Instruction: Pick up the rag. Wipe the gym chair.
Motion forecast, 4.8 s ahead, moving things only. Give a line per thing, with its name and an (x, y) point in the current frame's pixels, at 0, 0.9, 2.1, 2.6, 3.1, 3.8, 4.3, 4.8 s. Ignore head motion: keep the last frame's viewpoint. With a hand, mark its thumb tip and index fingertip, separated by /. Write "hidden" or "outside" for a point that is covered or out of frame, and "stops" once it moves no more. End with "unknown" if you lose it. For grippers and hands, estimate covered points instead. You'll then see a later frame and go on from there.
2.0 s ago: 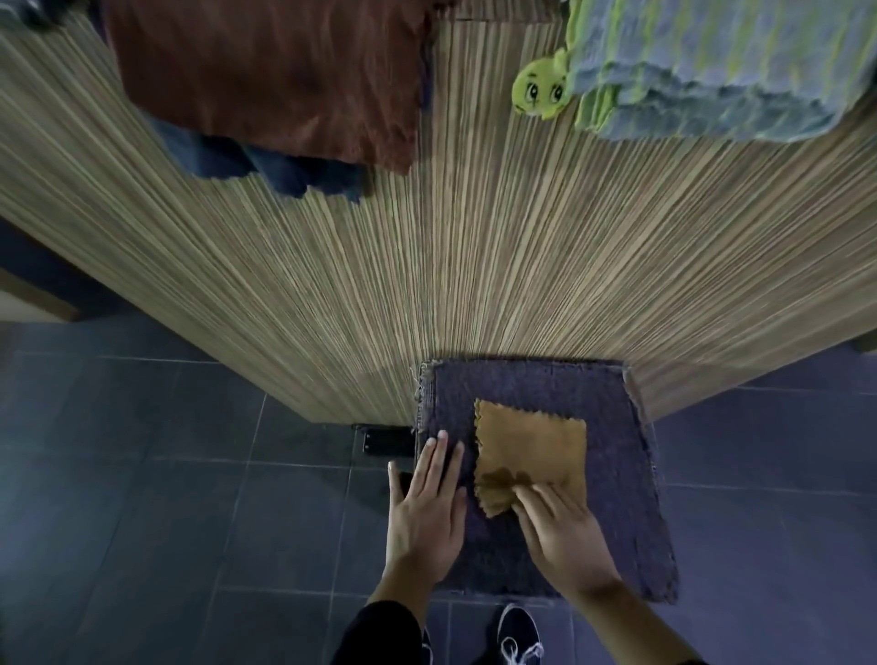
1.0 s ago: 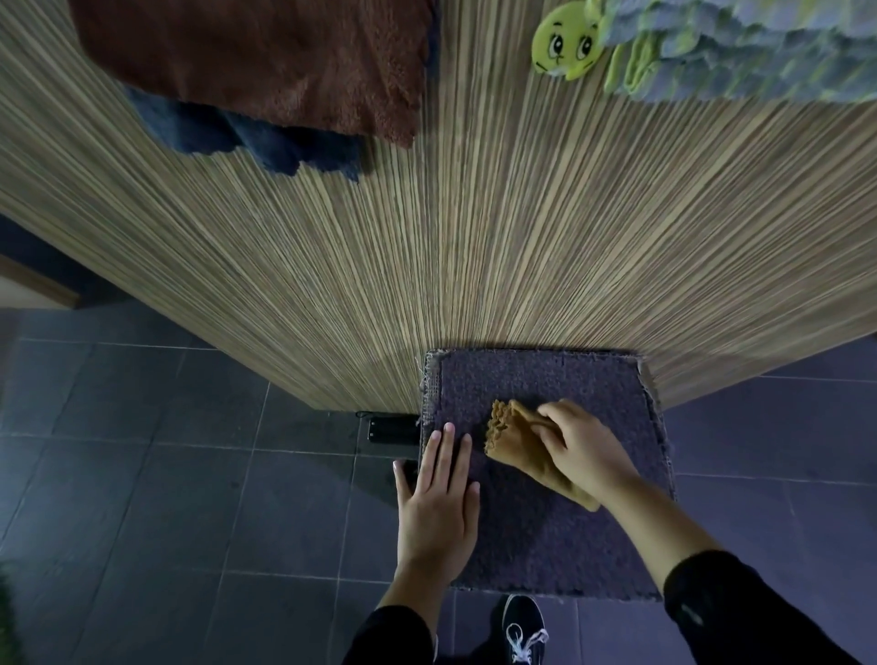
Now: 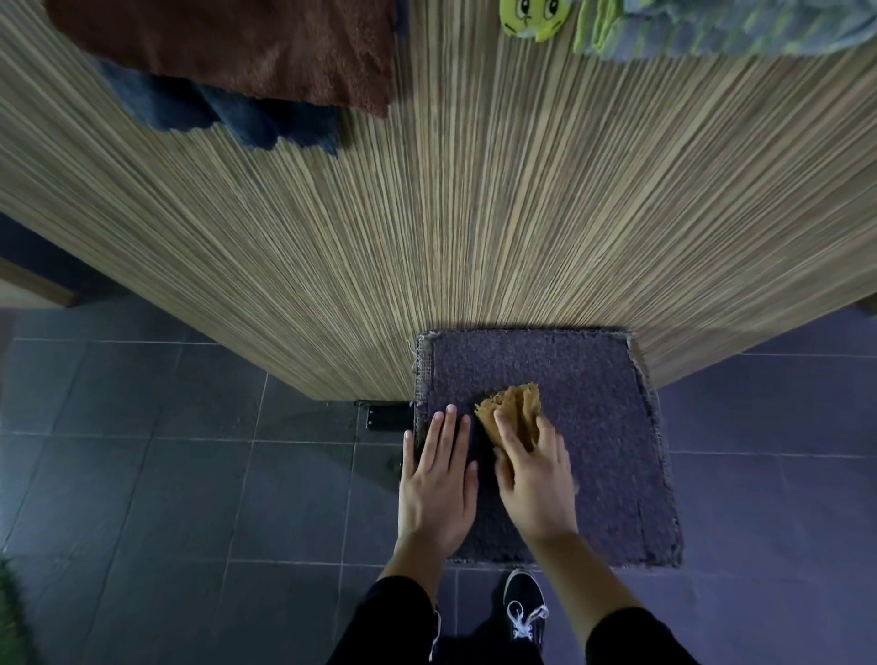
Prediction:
mustard yellow rag: (515, 425) outside hidden hidden hidden hidden hidden hidden
left hand: (470, 460)/(459, 422) (677, 602)/(663, 561) unknown
right hand: (499, 464)/(498, 417) (751, 646)/(747, 596) unknown

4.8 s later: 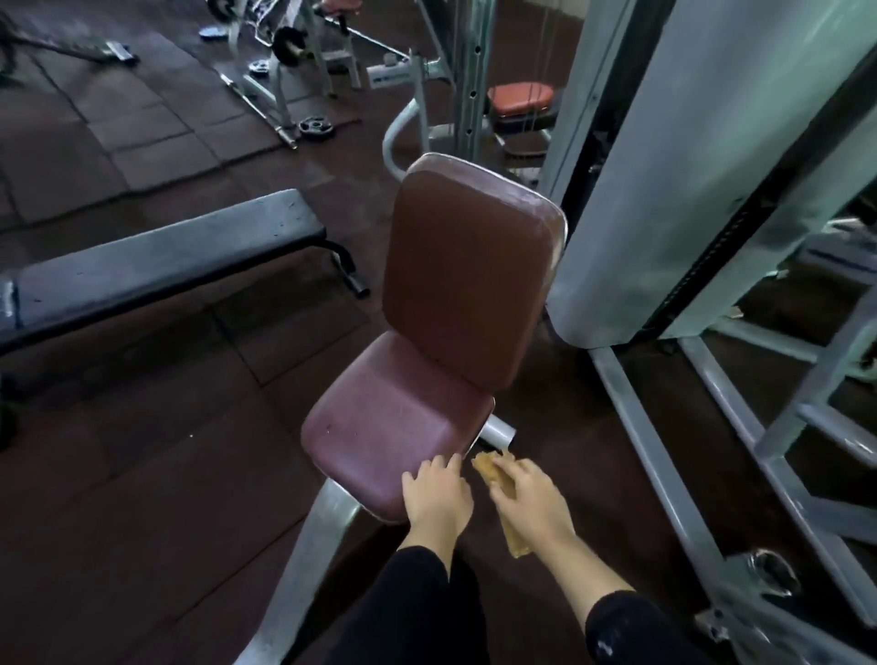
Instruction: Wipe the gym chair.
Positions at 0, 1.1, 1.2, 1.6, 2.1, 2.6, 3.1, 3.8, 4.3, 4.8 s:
mustard yellow rag: (504, 500) (428, 404) (425, 403) (460, 397) (443, 386) (427, 397) (416, 396) (375, 352) (371, 362) (382, 362)
left hand: (460, 476)/(457, 455) (406, 428)/(398, 407) (406, 429)/(398, 407) (405, 429)/(398, 407) (405, 429)/(397, 408) (404, 430)/(396, 409) (384, 408)/(374, 392) (362, 393)/(350, 378) stops
right hand: (493, 481)/(492, 452) (426, 422)/(419, 403) (425, 420)/(417, 401) (464, 406)/(458, 385) (446, 396)/(440, 377) (430, 410)/(423, 390) (421, 413)/(407, 394) (371, 355)/(361, 342) (365, 374)/(356, 361) (371, 372)/(366, 355)

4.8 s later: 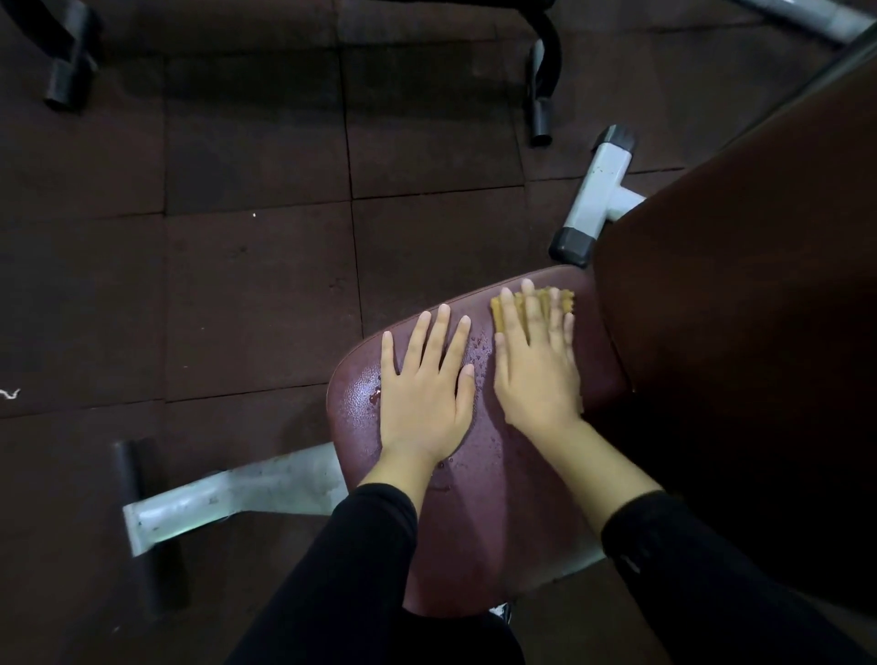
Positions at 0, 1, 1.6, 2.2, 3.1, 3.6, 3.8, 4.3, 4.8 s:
mustard yellow rag: (532, 326) (533, 356) (501, 341) (489, 360) (525, 430) (541, 477) (509, 472) (554, 471) (542, 500)
left hand: (463, 365)/(458, 320) (390, 373)/(378, 335) (382, 374)/(375, 336) (381, 374)/(375, 336) (402, 433)/(385, 385) (419, 499)/(400, 442) (416, 500)/(399, 443) stops
right hand: (503, 334)/(510, 293) (509, 361)/(511, 314) (487, 355)/(475, 314) (479, 378)/(464, 335) (510, 450)/(497, 402) (523, 499)/(514, 445) (477, 487)/(486, 431) (532, 482)/(537, 428) (526, 520)/(518, 465)

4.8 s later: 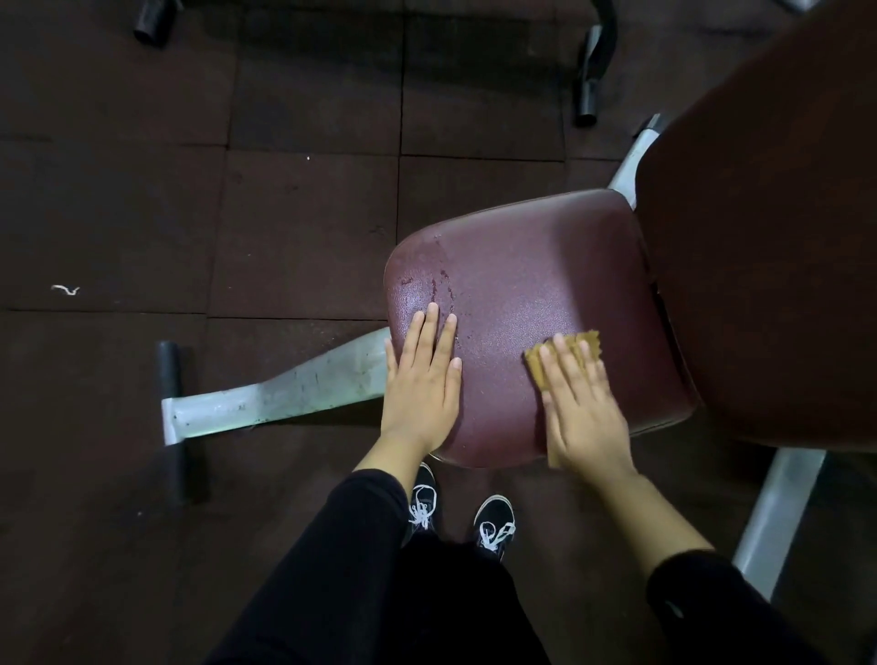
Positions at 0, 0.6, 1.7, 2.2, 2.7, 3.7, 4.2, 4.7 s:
mustard yellow rag: (566, 376) (542, 359) (445, 255) (451, 283) (435, 308) (408, 332) (441, 369) (416, 362)
left hand: (452, 358)/(446, 313) (452, 357)/(443, 310) (444, 365)/(396, 347) (432, 371)/(394, 349) (432, 372)/(393, 349) (411, 381)/(373, 366) (445, 355)/(388, 346) (456, 345)/(416, 321)
right hand: (549, 392)/(548, 346) (529, 379)/(517, 335) (429, 252)/(406, 234) (452, 294)/(416, 286) (440, 322)/(404, 315) (405, 354)/(372, 341) (428, 276)/(407, 245) (428, 276)/(407, 246)

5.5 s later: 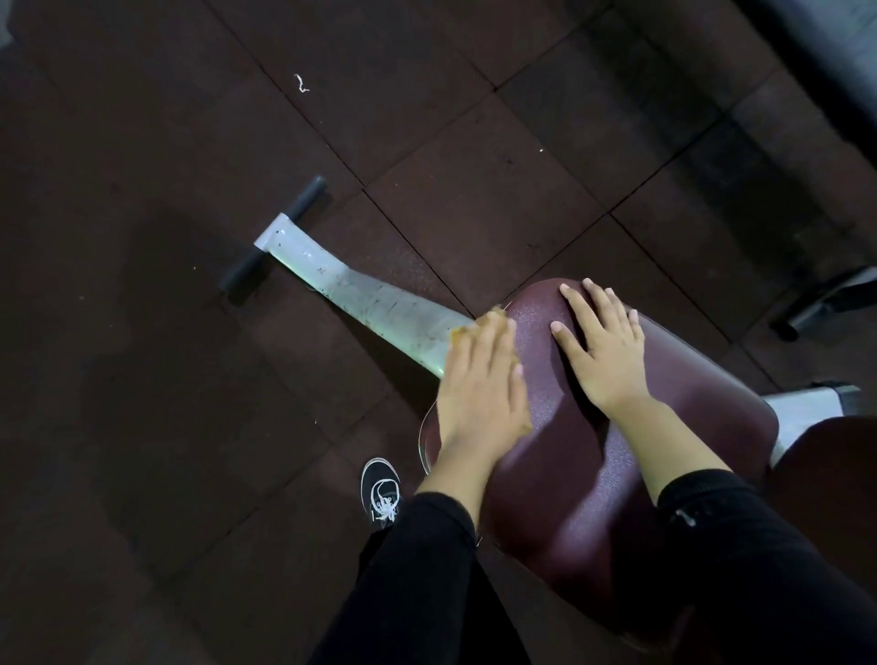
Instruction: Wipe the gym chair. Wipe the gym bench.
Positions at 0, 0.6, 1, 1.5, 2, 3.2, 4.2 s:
mustard yellow rag: (482, 361) (481, 356) (498, 350) (504, 345) (475, 375) outside outside
left hand: (512, 365)/(501, 325) (527, 384)/(512, 340) (461, 401)/(445, 367) (454, 404)/(439, 370) (389, 407)/(373, 350) outside outside
right hand: (560, 323)/(567, 286) (563, 323)/(568, 285) (472, 378)/(474, 337) (514, 393)/(487, 337) (497, 403)/(468, 309) outside outside

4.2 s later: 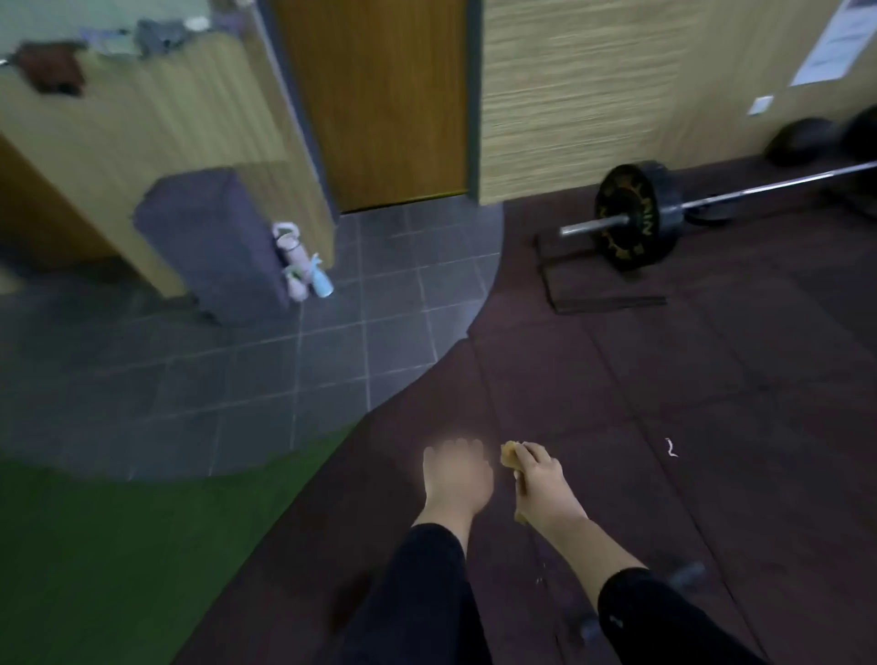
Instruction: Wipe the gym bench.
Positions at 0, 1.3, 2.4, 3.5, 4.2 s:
mustard yellow rag: (517, 472) outside outside hidden outside
left hand: (485, 458)/(475, 448) outside outside outside outside
right hand: (523, 482)/(513, 444) outside outside unknown

